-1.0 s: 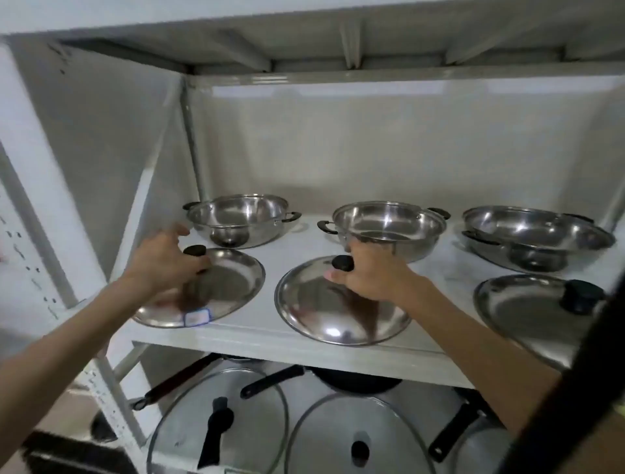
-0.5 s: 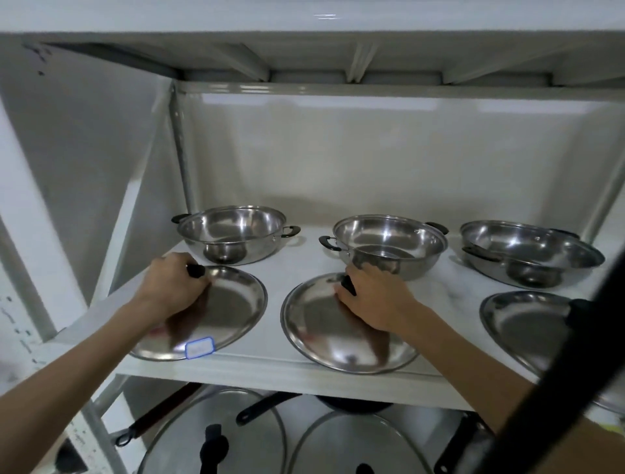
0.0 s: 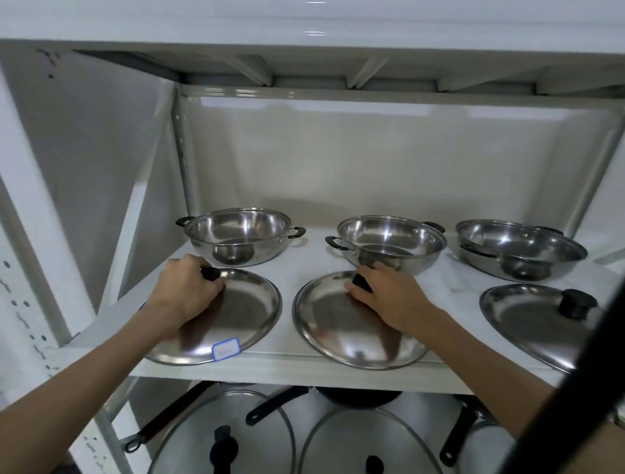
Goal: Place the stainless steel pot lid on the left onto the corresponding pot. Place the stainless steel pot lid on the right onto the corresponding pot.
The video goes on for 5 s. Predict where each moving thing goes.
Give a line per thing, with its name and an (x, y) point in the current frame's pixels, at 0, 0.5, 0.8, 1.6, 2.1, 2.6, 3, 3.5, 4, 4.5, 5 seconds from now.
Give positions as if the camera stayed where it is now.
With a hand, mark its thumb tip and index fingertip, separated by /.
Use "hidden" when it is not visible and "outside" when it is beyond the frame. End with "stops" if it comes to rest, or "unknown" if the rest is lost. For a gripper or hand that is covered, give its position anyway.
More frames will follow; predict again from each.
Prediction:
steel lid with blue-edged sticker: (213, 316) (209, 240) (240, 206) (234, 229) (235, 231) (242, 223) stops
steel lid with black knob: (359, 319) (394, 248) (388, 220) (389, 234) (391, 234) (384, 233) stops
steel lid with black knob: (547, 324) (547, 324) (547, 324) (547, 324) (547, 324) (547, 324) (545, 343) (605, 341) (513, 244) (513, 249) (553, 248)
left hand: (222, 274)/(212, 269) (230, 191)/(219, 184) (251, 177)/(238, 173) (249, 201)/(238, 201) (252, 201)/(234, 202) (437, 227)/(431, 234) (502, 241)/(495, 254) (477, 253)/(490, 255) (472, 260)/(487, 262) (469, 262)/(484, 264) (516, 237)/(505, 253)
right hand: (347, 280)/(360, 279) (391, 193)/(399, 207) (379, 189)/(395, 194) (377, 207)/(395, 212) (377, 208)/(392, 211) (530, 254)/(537, 261) (558, 297)/(574, 283) outside (526, 209)/(543, 215) (517, 219)/(532, 223) (596, 225)/(601, 222)

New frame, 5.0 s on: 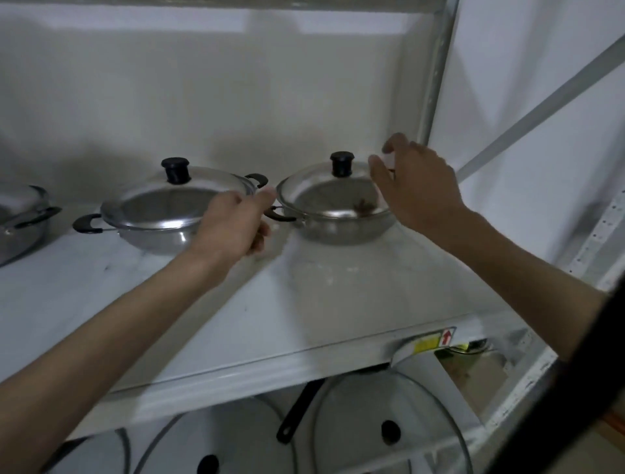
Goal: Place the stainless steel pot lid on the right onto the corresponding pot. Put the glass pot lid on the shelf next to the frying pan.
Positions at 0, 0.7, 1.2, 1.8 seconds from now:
glass lid with black knob: (391, 428) (391, 428) (391, 463) outside
left hand: (273, 184)/(269, 208) (313, 431)/(293, 401) (311, 387)/(307, 412) (306, 397)/(293, 405)
right hand: (372, 153)/(387, 150) (375, 439)/(401, 414) (380, 419)/(390, 423) (400, 444)/(417, 456)

